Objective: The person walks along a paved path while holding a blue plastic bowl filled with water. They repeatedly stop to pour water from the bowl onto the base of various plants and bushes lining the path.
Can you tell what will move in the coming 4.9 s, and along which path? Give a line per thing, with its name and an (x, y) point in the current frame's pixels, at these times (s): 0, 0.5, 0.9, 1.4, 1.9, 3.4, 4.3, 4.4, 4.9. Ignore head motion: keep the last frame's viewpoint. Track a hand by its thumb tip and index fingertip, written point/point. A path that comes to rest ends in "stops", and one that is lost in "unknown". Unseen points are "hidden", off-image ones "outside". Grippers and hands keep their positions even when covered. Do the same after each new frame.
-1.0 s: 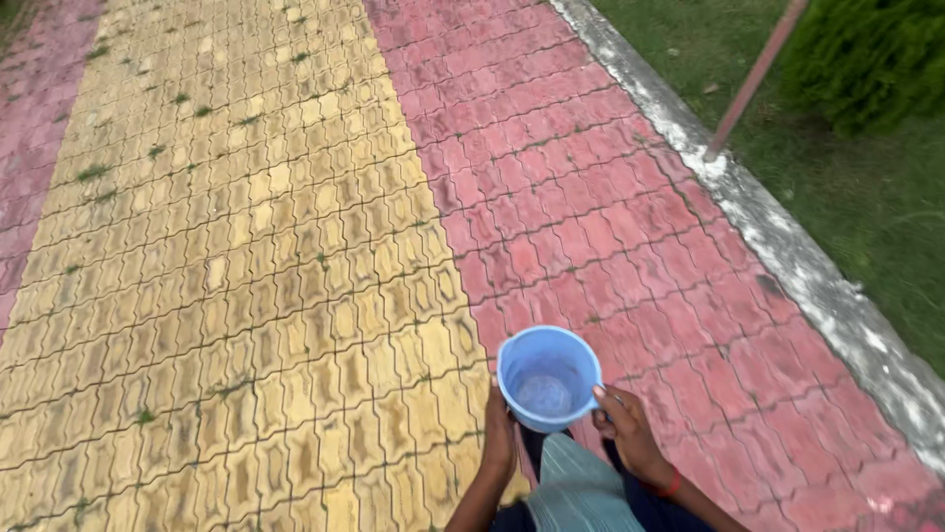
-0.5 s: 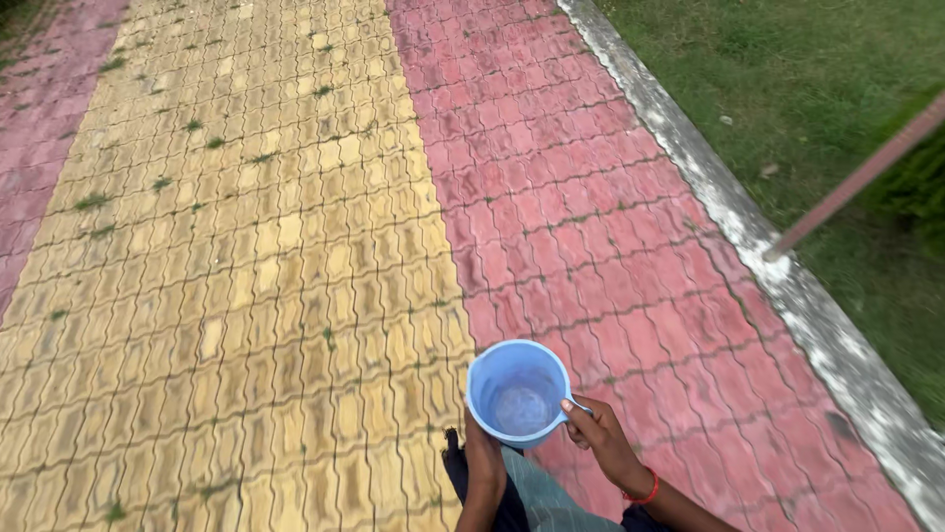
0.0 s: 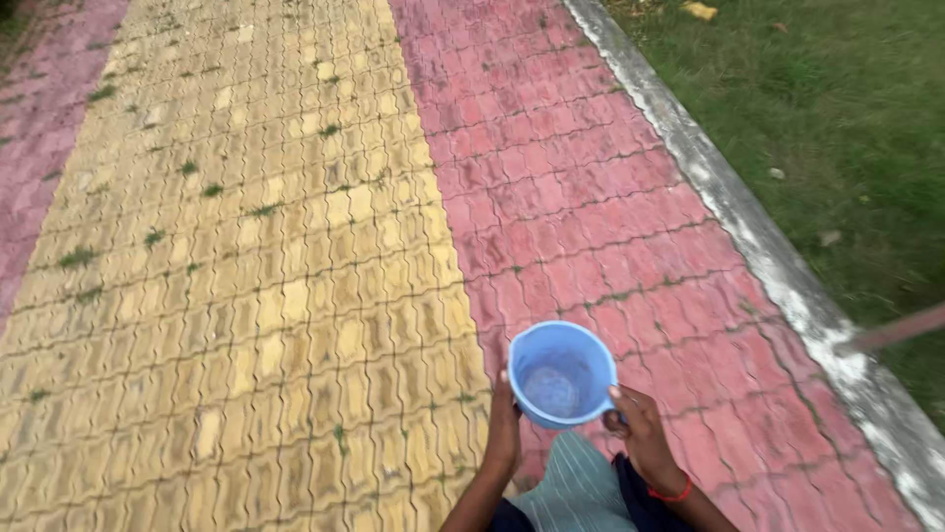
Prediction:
blue plastic mug with handle: (561, 374) (503, 203) (459, 123) (443, 24) outside outside outside outside outside
left hand: (498, 376)/(520, 365) (460, 224)/(477, 221) (426, 142)/(439, 142) (409, 28)/(424, 36) outside outside outside outside outside
right hand: (614, 395)/(609, 418) (539, 194)/(538, 212) (486, 109)/(491, 123) (466, 18)/(462, 30) outside outside outside outside outside

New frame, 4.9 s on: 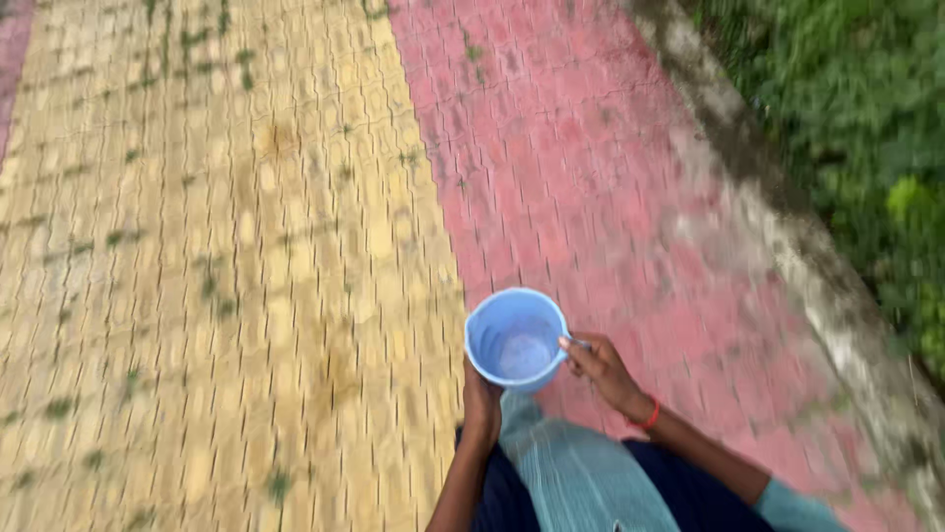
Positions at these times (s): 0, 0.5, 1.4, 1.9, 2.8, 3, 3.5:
blue plastic mug with handle: (517, 338) (485, 138) outside outside outside outside outside
left hand: (464, 361)/(487, 346) (437, 140)/(459, 144) outside outside outside outside outside
right hand: (566, 358)/(567, 373) (523, 133)/(522, 152) outside outside outside outside outside

